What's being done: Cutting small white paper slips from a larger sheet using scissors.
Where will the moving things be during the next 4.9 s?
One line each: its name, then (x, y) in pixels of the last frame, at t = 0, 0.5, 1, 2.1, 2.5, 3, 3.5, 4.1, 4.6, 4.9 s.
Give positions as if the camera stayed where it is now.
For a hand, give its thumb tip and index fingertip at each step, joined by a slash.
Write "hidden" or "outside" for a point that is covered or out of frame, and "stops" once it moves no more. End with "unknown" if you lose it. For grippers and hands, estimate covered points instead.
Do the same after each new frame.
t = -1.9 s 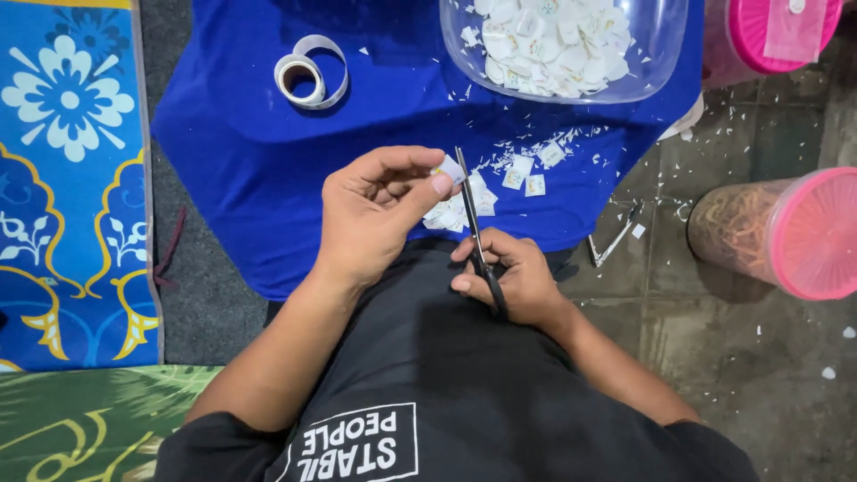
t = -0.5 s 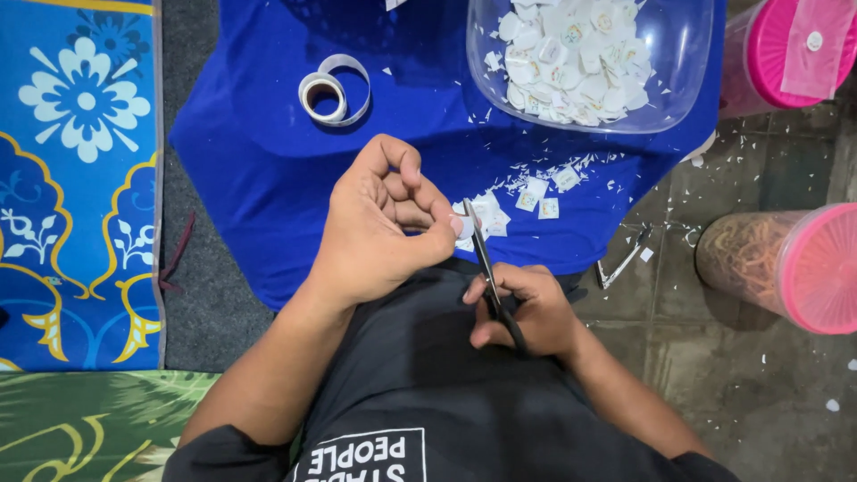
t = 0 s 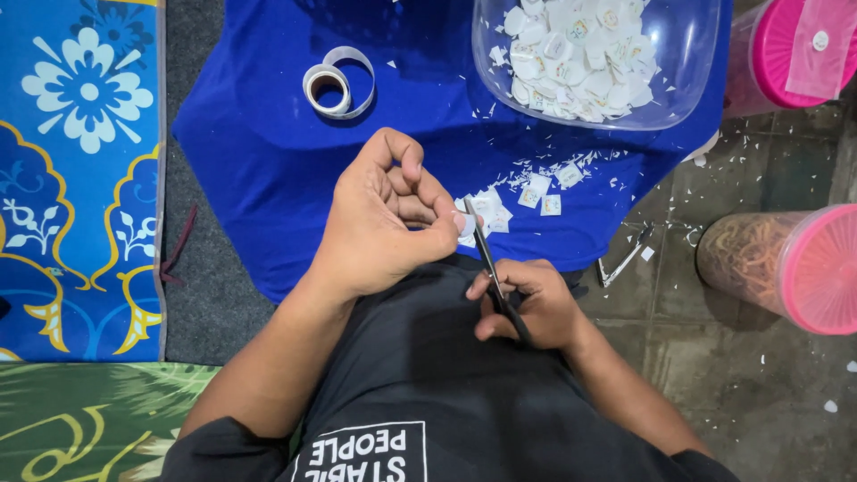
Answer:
black-handled scissors: (490, 268) (489, 270) (538, 232) (546, 247) (540, 236) (572, 193) (564, 188) (581, 226) (551, 217) (526, 224)
small white paper slip: (465, 224) (467, 225) (521, 146) hidden hidden hidden hidden hidden hidden hidden
small white paper slip: hidden hidden hidden hidden (454, 220) (489, 232) (500, 226) (498, 240) (491, 209) (494, 209)
left hand: (449, 222)/(416, 173) (449, 222)/(416, 174) (514, 150)/(478, 137) (466, 214)/(470, 206) (455, 205)/(458, 200) (472, 232)/(476, 220) (482, 231)/(485, 233) (489, 255)/(491, 239) (482, 218)/(490, 220) (484, 216)/(490, 213)
right hand: (474, 336)/(473, 296) (474, 333)/(474, 299) (501, 279)/(502, 259) (513, 250)/(521, 243) (507, 248)/(514, 239) (504, 234)/(525, 213) (498, 232)/(519, 210) (503, 251)/(526, 230) (489, 276)/(502, 242) (479, 276)/(489, 249)

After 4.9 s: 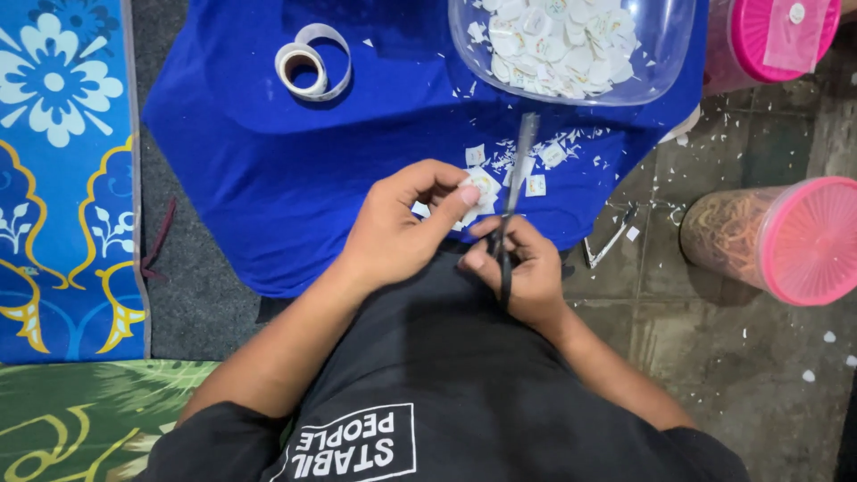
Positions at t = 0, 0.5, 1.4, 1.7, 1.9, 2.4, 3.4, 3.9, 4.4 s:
black-handled scissors: (513, 204) (542, 200) (486, 217) (484, 215) stops
small white paper slip: (479, 186) (490, 210) (467, 182) (467, 182) (468, 183) (469, 186) (471, 189) stops
left hand: (470, 194)/(476, 191) (481, 223)/(485, 223) (464, 188)/(468, 190) (465, 188)/(469, 190) (465, 189)/(469, 191) (464, 194)/(468, 194) (470, 198)/(471, 196) stops
right hand: (467, 258)/(477, 230) (478, 241)/(497, 220) (454, 274)/(458, 246) (451, 261)/(454, 239) stops

